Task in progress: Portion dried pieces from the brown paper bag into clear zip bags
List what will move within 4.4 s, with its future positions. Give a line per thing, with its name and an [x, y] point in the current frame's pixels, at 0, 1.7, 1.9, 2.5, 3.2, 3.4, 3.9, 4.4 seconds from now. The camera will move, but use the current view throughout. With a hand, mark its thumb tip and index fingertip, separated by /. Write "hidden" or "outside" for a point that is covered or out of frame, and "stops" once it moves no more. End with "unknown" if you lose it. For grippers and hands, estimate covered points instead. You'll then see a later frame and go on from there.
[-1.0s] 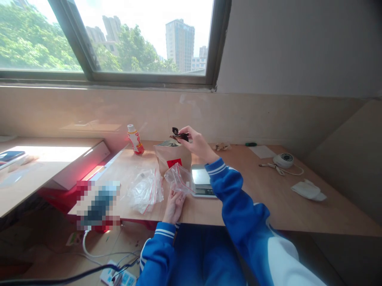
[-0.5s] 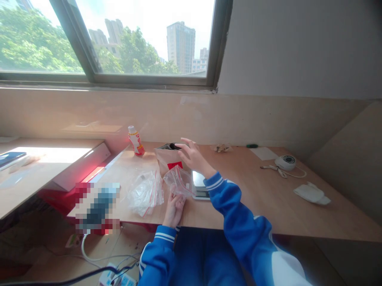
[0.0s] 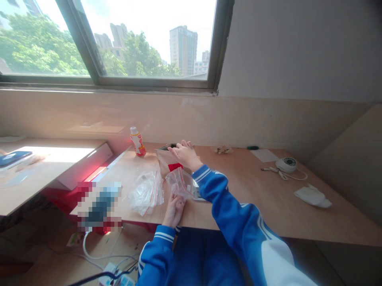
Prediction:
empty clear zip bag: [181, 184] [150, 189] [150, 189] hidden hidden hidden hidden hidden
clear zip bag with tan dried pieces: [223, 150] [223, 150] [224, 146] [229, 166] [226, 238] [206, 216] [210, 213] [225, 212]
left hand: [182, 195]/[176, 187] [140, 175]/[125, 169] [150, 182]/[146, 175] [176, 181]/[175, 175] [204, 216]/[204, 222] [196, 203]/[195, 208] [197, 205]/[197, 214] [197, 215]/[199, 224]
right hand: [169, 150]/[169, 152] [215, 153]/[212, 148] [215, 153]/[213, 151] [242, 160]/[238, 160] [215, 196]/[217, 194] [198, 207]/[200, 208] [200, 209]/[198, 210] [227, 193]/[225, 197]

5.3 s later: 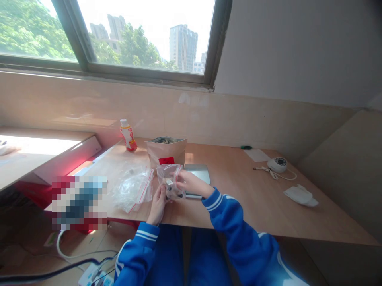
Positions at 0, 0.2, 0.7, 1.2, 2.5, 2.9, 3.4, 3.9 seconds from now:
pinch of tan dried pieces: hidden hidden hidden [177, 173] [165, 141] [168, 143] [171, 142] [168, 141]
right hand: [173, 183]/[169, 178] [166, 188]/[164, 181] [169, 193]/[168, 184] [174, 179]/[177, 174] [164, 138]/[166, 144] [164, 143]/[166, 144] [174, 140]/[169, 143] [166, 141]/[171, 143]

